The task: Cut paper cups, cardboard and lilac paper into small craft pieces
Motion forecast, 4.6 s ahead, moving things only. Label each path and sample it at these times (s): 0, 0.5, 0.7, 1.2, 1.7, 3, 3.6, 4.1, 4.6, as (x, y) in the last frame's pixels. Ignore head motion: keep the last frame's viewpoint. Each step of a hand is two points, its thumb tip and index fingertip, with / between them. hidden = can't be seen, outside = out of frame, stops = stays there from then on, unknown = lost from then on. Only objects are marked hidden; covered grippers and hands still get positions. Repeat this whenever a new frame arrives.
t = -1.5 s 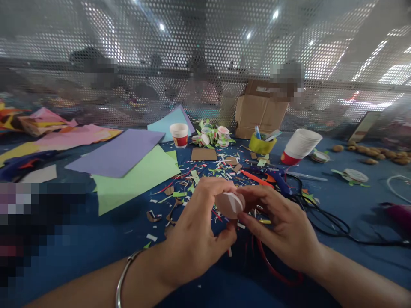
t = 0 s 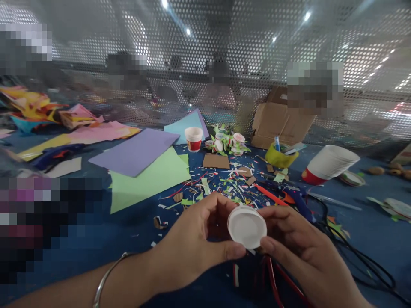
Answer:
white paper cup base: (247, 227) (242, 223) (238, 222) (224, 245) (223, 243) (241, 236) (245, 237) (245, 239) (239, 231)
left hand: (250, 258)/(239, 218) (247, 249)/(240, 209) (240, 247)/(238, 209) (227, 248)/(236, 213) (222, 262)/(240, 213) (259, 270)/(252, 191) (258, 241)/(254, 222) (262, 245)/(256, 221) (246, 217)/(243, 211)
right hand: (260, 237)/(257, 218) (254, 229)/(247, 213) (253, 234)/(247, 216) (260, 224)/(258, 215) (260, 225)/(258, 223) (255, 245)/(253, 243) (255, 245)/(250, 246) (255, 248)/(252, 253) (259, 237)/(252, 234)

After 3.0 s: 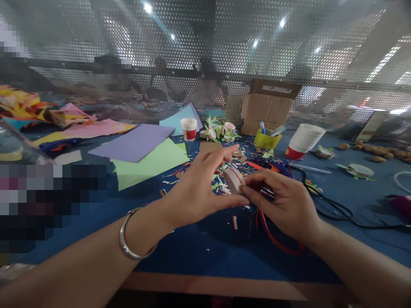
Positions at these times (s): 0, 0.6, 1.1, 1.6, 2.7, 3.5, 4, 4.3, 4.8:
white paper cup base: (234, 181) (237, 180) (236, 182) (232, 177) (236, 172) (224, 187) (214, 200) (215, 204) (217, 172)
left hand: (248, 199)/(240, 148) (245, 177)/(243, 173) (249, 179)/(245, 173) (236, 165)/(234, 166) (239, 192)/(236, 146) (228, 199)/(233, 178) (220, 214)/(224, 192) (223, 224)/(222, 198) (228, 183)/(220, 166)
right hand: (245, 188)/(244, 188) (245, 187)/(241, 190) (245, 189)/(243, 194) (248, 183)/(243, 182) (243, 186)/(247, 166) (245, 183)/(243, 172) (255, 174)/(252, 170) (263, 167)/(257, 164) (283, 149)/(280, 146)

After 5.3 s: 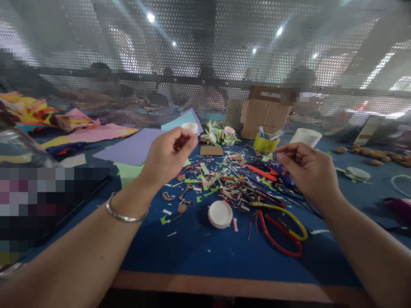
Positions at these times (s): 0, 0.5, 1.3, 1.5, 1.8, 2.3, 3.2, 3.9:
left hand: (200, 141)/(197, 143) (189, 148)/(187, 154) (181, 179)/(184, 175) (183, 178)/(183, 175) (198, 158)/(199, 155) (213, 163)/(210, 165) (205, 171)/(205, 173) (207, 171)/(206, 176)
right hand: (276, 155)/(276, 153) (297, 145)/(296, 142) (292, 150)/(291, 148) (291, 151)/(289, 148) (298, 147)/(296, 146) (288, 151)/(285, 150) (257, 152)/(257, 148) (258, 106)/(260, 100)

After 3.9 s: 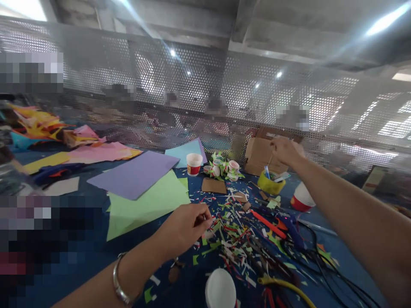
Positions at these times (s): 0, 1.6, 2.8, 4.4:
flattened cardboard box: (268, 153) (219, 238) outside hidden
left hand: (211, 221)/(209, 227) (176, 189)/(189, 180) unknown
right hand: (266, 146)/(268, 141) outside unknown

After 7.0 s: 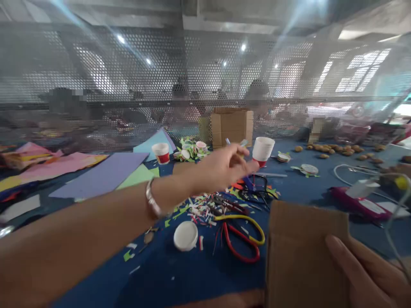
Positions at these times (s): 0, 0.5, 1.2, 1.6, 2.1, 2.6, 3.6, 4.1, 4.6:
long cardboard strip: hidden outside outside hidden hidden (136, 230) (117, 230) stops
small corrugated cardboard piece: hidden hidden hidden hidden hidden (223, 209) (168, 173) (174, 176) (176, 179)
left hand: (256, 164)/(248, 154) outside/(222, 287) outside unknown

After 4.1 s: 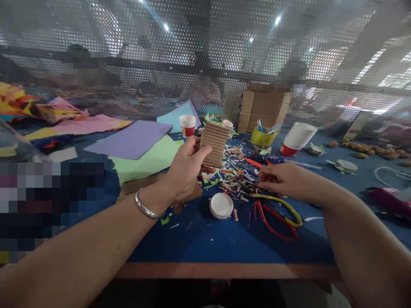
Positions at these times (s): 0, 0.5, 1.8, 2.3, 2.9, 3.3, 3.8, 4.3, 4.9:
small corrugated cardboard piece: (214, 145) (216, 148) (219, 155) (216, 152) (225, 159) (228, 164) (232, 168) (235, 173) (237, 174)
red and yellow scissors: (265, 205) (262, 206) (270, 161) (256, 167) (254, 176) (257, 179) (262, 181) (262, 186) (264, 185)
left hand: (214, 147)/(211, 142) (216, 149)/(212, 145) (221, 152)/(221, 151) (216, 148)/(216, 152) (225, 156)/(226, 158) (229, 162)/(229, 167) (233, 165)/(234, 169) (235, 170)/(235, 176) (240, 168)/(237, 175)
right hand: (259, 185)/(265, 188) (273, 215)/(274, 213) (281, 160)/(263, 161) (245, 172)/(243, 171) (240, 185)/(239, 176) (238, 187)/(241, 181) (240, 186)/(251, 195) (240, 187)/(253, 199) (242, 189)/(250, 194)

